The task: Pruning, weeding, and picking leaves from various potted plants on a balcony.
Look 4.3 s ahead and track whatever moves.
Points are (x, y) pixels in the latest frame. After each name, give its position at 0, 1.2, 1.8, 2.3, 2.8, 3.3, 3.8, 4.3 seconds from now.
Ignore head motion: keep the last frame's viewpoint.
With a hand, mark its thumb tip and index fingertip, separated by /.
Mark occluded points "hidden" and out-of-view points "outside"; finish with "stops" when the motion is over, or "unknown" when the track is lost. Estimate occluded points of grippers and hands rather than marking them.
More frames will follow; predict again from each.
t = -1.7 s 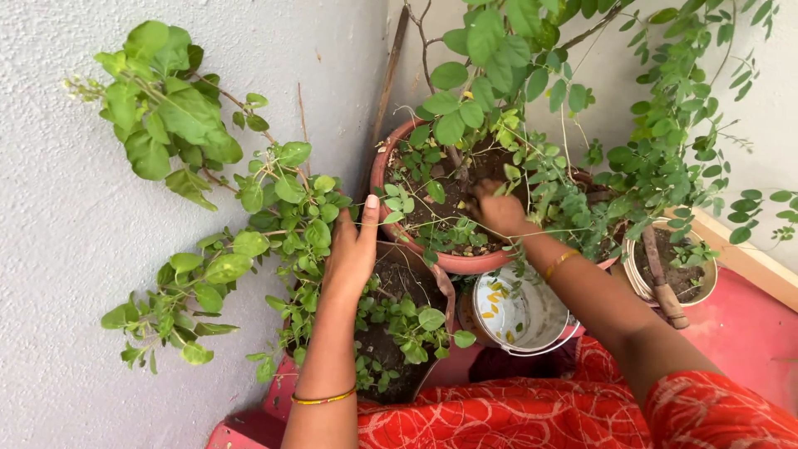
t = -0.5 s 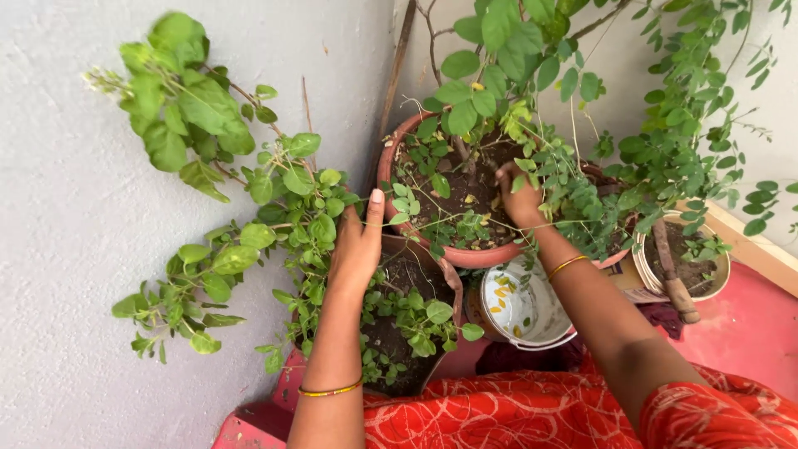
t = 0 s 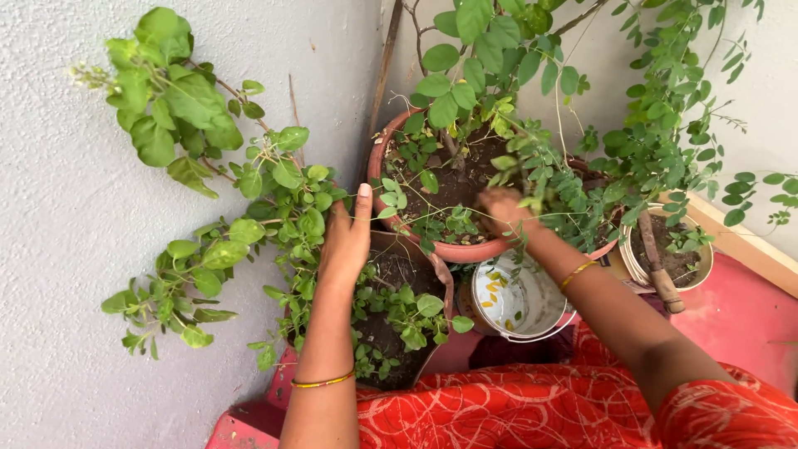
right hand: (482, 220)/(476, 203) (464, 238)/(477, 211) (504, 232)/(498, 231) (439, 198)/(432, 192) (408, 151)/(418, 120) (406, 170)/(410, 146) (402, 168)/(400, 148) (408, 165)/(421, 142)

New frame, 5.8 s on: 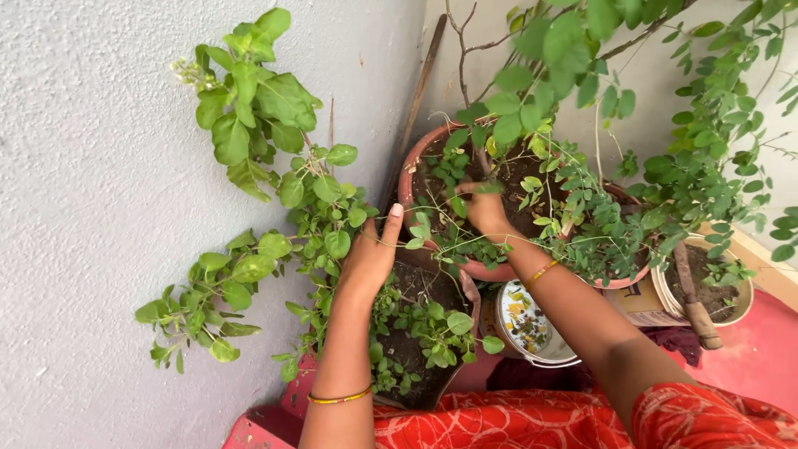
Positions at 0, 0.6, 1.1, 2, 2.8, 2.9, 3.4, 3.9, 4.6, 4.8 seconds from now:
right hand: (454, 201)/(451, 193) (515, 239)/(505, 233) (438, 207)/(451, 191) (464, 225)/(479, 201) (480, 219)/(472, 210) (497, 230)/(486, 218) (517, 244)/(510, 238) (469, 252)/(468, 248) (469, 260)/(474, 250) (480, 262)/(484, 245)

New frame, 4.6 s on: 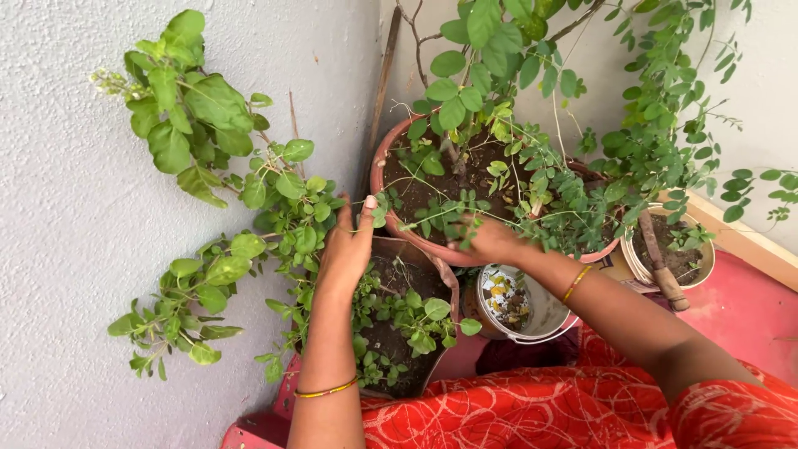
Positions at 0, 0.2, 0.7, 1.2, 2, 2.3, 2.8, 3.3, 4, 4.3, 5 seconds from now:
leafy basil plant: (287, 227) (288, 225) (286, 226) (281, 229) (283, 224) (266, 219) (263, 220) (267, 220) stops
right hand: (451, 246)/(456, 236) (462, 247)/(465, 230) (486, 252)/(480, 241) (520, 267)/(512, 265) (487, 179)/(493, 170) (510, 230)/(508, 228) (579, 218)/(585, 221) (608, 173)/(608, 164) (533, 256)/(531, 252) (526, 200)/(525, 184) (493, 214)/(492, 200)

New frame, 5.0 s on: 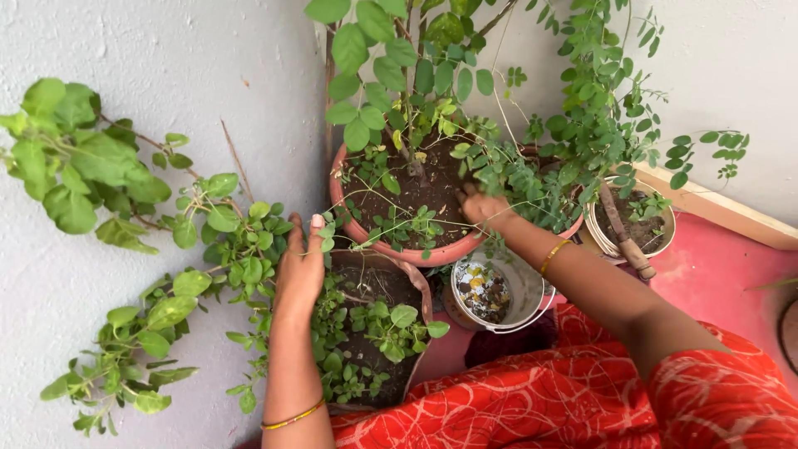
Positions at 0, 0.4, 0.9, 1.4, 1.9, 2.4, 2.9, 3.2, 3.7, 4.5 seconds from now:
leafy basil plant: (228, 258) (226, 255) (223, 250) (224, 245) (232, 242) (223, 247) (223, 240) (217, 240) (231, 240) (238, 241)
left hand: (316, 221)/(291, 214) (315, 219)/(289, 213) (315, 215)/(290, 209) (315, 220)/(292, 214) (294, 238)/(275, 221) (279, 246)/(267, 233) (277, 247)/(266, 236) (273, 248)/(261, 231) (282, 244)/(270, 228) (302, 239)/(283, 225)
right hand: (460, 211)/(458, 197) (459, 210)/(457, 215) (483, 251)/(478, 243) (548, 231)/(556, 218) (535, 194)/(534, 181) (518, 190)/(510, 185) (506, 199)/(501, 181) (518, 202)/(510, 195) (528, 176)/(523, 177) (493, 228)/(493, 210)

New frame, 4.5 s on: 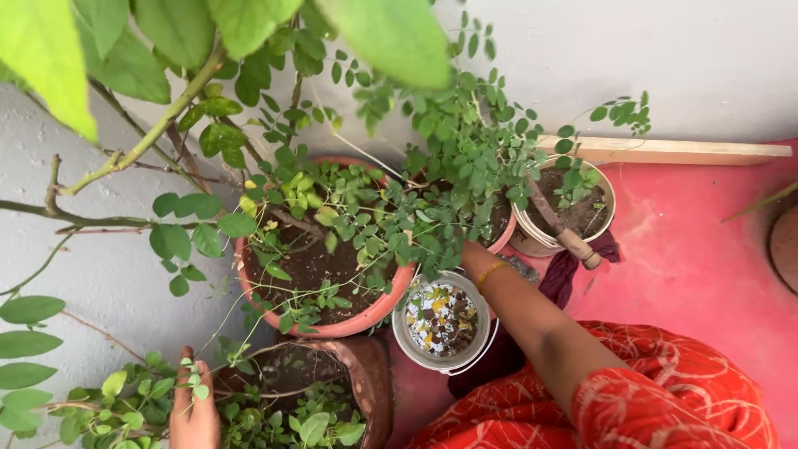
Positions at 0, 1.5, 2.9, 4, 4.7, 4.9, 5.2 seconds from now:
sickle with wooden handle: (555, 223) (555, 223) (547, 206) (468, 303) (425, 268) (413, 256) (426, 238)
leafy basil plant: (125, 405) (107, 421) (99, 421) (117, 400) stops
left hand: (202, 369)/(185, 354) (196, 355)/(184, 339) (201, 355)/(193, 340) (202, 338)/(187, 323) (194, 341)/(188, 327) (194, 341)/(188, 327) (201, 339)/(192, 324)
right hand: (430, 254)/(425, 233) (445, 295)/(444, 287) (551, 205)/(551, 193) (512, 296)/(495, 284) (445, 276)/(457, 266) (449, 276)/(461, 264) (452, 267)/(468, 260)

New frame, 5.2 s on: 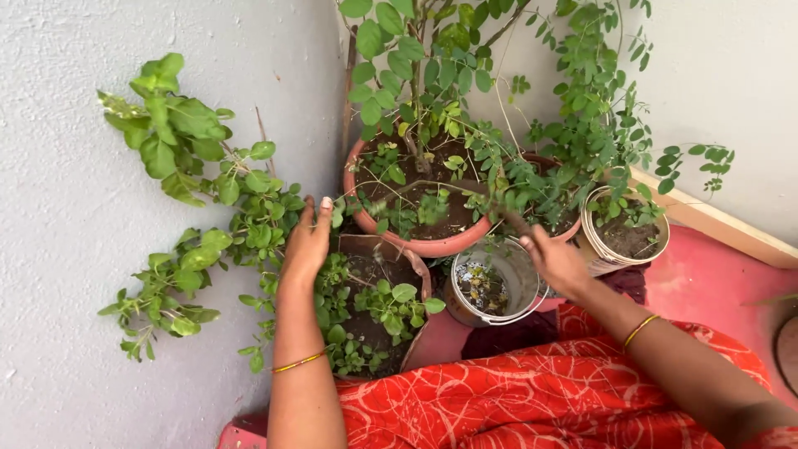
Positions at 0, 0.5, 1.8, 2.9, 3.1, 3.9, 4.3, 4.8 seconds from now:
sickle with wooden handle: (506, 213) (496, 214) (513, 206) (499, 166) (478, 174) (462, 179) (553, 92) (472, 145)
leafy basil plant: (246, 222) (246, 218) (252, 226) (323, 211) (293, 210) (261, 228) (305, 216) (305, 216)
left hand: (326, 204)/(307, 198) (328, 203)/(309, 196) (339, 210)/(322, 199) (408, 213)/(404, 197) (364, 217)/(360, 209) (332, 162)/(307, 136) (379, 120)/(392, 101) (407, 198)/(413, 201)
right hand: (519, 244)/(531, 246) (511, 247)/(510, 254) (525, 244)/(531, 251) (506, 199)/(500, 189) (485, 196)/(484, 185) (482, 194)/(478, 184) (572, 112)/(571, 134) (492, 160)/(490, 174)

